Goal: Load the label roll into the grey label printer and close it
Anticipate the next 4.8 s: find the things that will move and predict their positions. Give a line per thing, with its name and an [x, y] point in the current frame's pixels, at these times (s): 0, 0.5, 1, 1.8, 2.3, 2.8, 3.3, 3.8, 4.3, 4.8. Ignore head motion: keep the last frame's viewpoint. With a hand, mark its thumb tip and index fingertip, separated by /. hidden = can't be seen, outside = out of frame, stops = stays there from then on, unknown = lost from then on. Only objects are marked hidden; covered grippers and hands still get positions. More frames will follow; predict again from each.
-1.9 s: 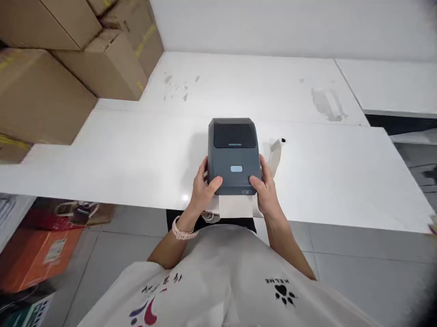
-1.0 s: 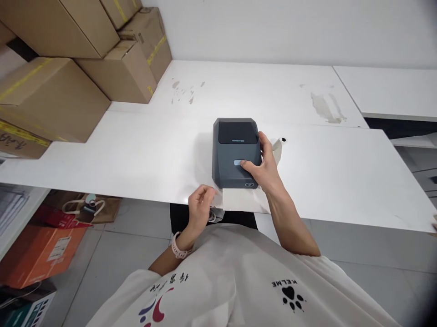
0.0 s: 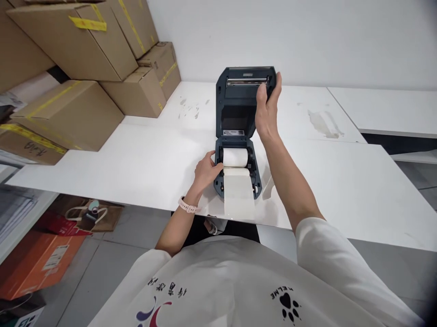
grey label printer: [237, 141] [237, 140] [236, 142] [236, 141] [235, 141] [234, 142] [234, 142] [234, 142] [233, 143] [238, 163]
large white label roll: [236, 157] [232, 157] [275, 131] [260, 139] stops
small white label roll: [280, 155] [280, 155] [282, 154] [284, 153] [231, 162] stops
left hand: [220, 165]/[216, 152] [218, 165]/[218, 153] [219, 164]/[218, 152] [219, 164]/[219, 152] [219, 164]/[218, 152] [229, 161]/[221, 145] [228, 162]/[221, 145] [230, 161]/[220, 146] [222, 187]/[212, 170] [232, 171]/[217, 154]
right hand: [258, 92]/[283, 64] [231, 167]/[225, 153] [273, 139]/[271, 115] [283, 160]/[277, 153] [233, 163]/[227, 157] [240, 185]/[232, 184] [243, 185]/[237, 190] [240, 192]/[233, 191] [299, 43]/[261, 58] [251, 173]/[267, 151]

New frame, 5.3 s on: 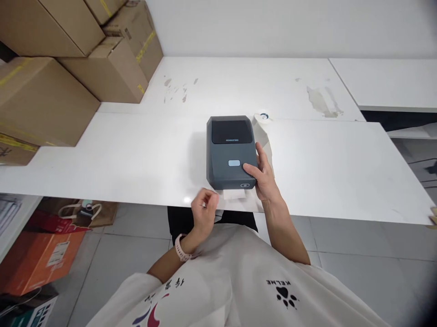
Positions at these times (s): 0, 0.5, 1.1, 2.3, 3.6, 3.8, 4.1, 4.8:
grey label printer: [231, 153] [231, 150] [233, 137] [229, 125] stops
large white label roll: [262, 121] [262, 121] [262, 121] [262, 121] [242, 124] [240, 124] [225, 144] [228, 144]
small white label roll: [226, 150] [226, 150] [226, 150] [288, 137] [280, 138] stops
left hand: [217, 186]/[218, 193] [214, 185]/[217, 203] [200, 141]/[204, 126] [209, 152]/[210, 136] [210, 153]/[212, 136] [210, 153]/[210, 136] [210, 153]/[210, 136] [214, 148]/[212, 133]
right hand: [245, 161]/[258, 140] [235, 155]/[254, 123] [281, 129]/[278, 99] [286, 150]/[273, 138] unknown

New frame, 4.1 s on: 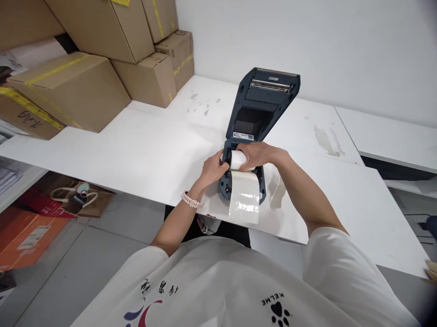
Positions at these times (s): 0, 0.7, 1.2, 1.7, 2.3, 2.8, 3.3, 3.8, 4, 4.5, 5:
grey label printer: [244, 140] [245, 142] [246, 143] [251, 144] [247, 165] [245, 168] [247, 166] [248, 167] [254, 159] [248, 141] [246, 141]
left hand: [225, 165]/[226, 150] [229, 161]/[229, 147] [238, 181]/[222, 161] [231, 178]/[217, 161] [239, 178]/[230, 163] [230, 201]/[224, 202] [220, 194]/[221, 202] [220, 181]/[221, 165] [223, 160]/[226, 146] [227, 165]/[223, 150] [224, 164]/[224, 152]
right hand: [242, 168]/[239, 155] [238, 195]/[230, 183] [259, 178]/[250, 171] [332, 99]/[283, 97] [259, 176]/[260, 161] [258, 177]/[261, 162] [249, 172]/[270, 149] [277, 181]/[271, 164] [294, 166]/[284, 144] [286, 100]/[286, 86] [235, 167]/[233, 152]

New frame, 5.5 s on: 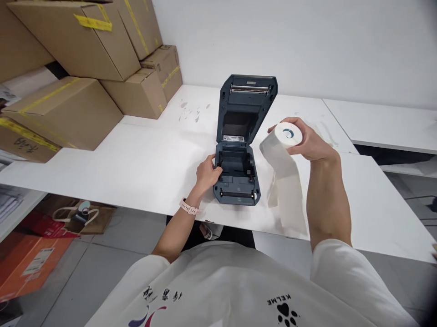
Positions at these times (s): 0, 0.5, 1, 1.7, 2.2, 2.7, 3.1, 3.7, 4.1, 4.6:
grey label printer: [236, 147] [236, 147] [236, 148] [235, 147] [235, 147] [235, 147] [240, 168] stops
large white label roll: [283, 142] [266, 146] stops
small white label roll: [283, 162] [283, 162] [285, 157] [234, 168] [233, 168] [234, 168] hidden hidden hidden hidden
left hand: [217, 169]/[216, 155] [218, 169]/[217, 156] [218, 169]/[217, 155] [222, 168]/[218, 154] [228, 166]/[219, 152] [228, 188]/[216, 169] [210, 172]/[210, 164] [224, 186]/[216, 174] [239, 205]/[236, 223] [199, 189]/[208, 199]
right hand: [280, 152]/[278, 127] [275, 148]/[275, 135] [279, 165]/[267, 155] [236, 181]/[227, 179] [233, 205]/[226, 190] [293, 70]/[273, 69] [272, 170]/[250, 156] [254, 183]/[246, 171] [249, 186]/[242, 179] [249, 199]/[249, 177]

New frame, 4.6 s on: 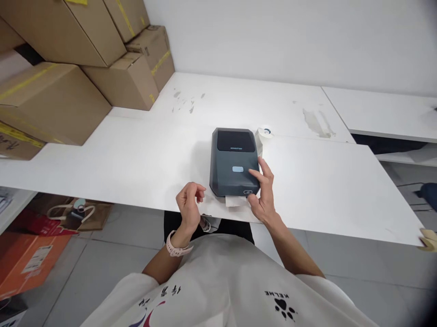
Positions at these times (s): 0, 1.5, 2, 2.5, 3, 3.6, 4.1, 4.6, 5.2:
grey label printer: [235, 162] [233, 139] [233, 139] [232, 138] [231, 137] [232, 139] [234, 137] [239, 147] [235, 164]
large white label roll: [264, 136] [264, 136] [264, 136] [274, 125] [227, 156] [232, 155] stops
left hand: [195, 184]/[205, 194] [215, 162]/[207, 140] [216, 162]/[209, 140] [215, 163]/[209, 141] [213, 163]/[209, 141] [214, 160]/[212, 142] [229, 179]/[211, 160] [212, 173]/[204, 160] [228, 174]/[212, 155]
right hand: [247, 193]/[247, 170] [286, 160]/[278, 150] [272, 146]/[271, 125] [269, 126]/[256, 118] [224, 165]/[220, 151] [226, 194]/[218, 179] [264, 138]/[255, 133] [288, 132]/[251, 122] [247, 174]/[259, 153]

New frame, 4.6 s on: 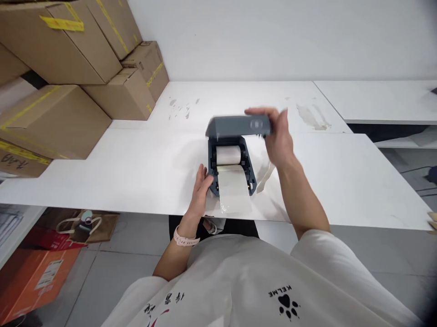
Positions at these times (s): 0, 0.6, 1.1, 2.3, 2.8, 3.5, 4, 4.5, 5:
grey label printer: [233, 146] [232, 162] [232, 160] [232, 162] [235, 154] [229, 136] stops
large white label roll: [229, 155] [229, 155] [229, 155] [229, 155] [229, 155] [229, 155] [228, 155] [260, 134] [258, 137]
left hand: [210, 173]/[202, 162] [226, 172]/[210, 156] [229, 204]/[227, 216] [211, 184]/[206, 166] [201, 167]/[201, 149] [213, 163]/[211, 151] stops
right hand: [276, 127]/[242, 121] [244, 171]/[254, 150] [244, 171]/[253, 151] [265, 168]/[257, 153] [274, 156]/[262, 134] [237, 116]/[238, 99] [234, 166]/[219, 146] [258, 143]/[257, 124] [277, 157]/[272, 154]

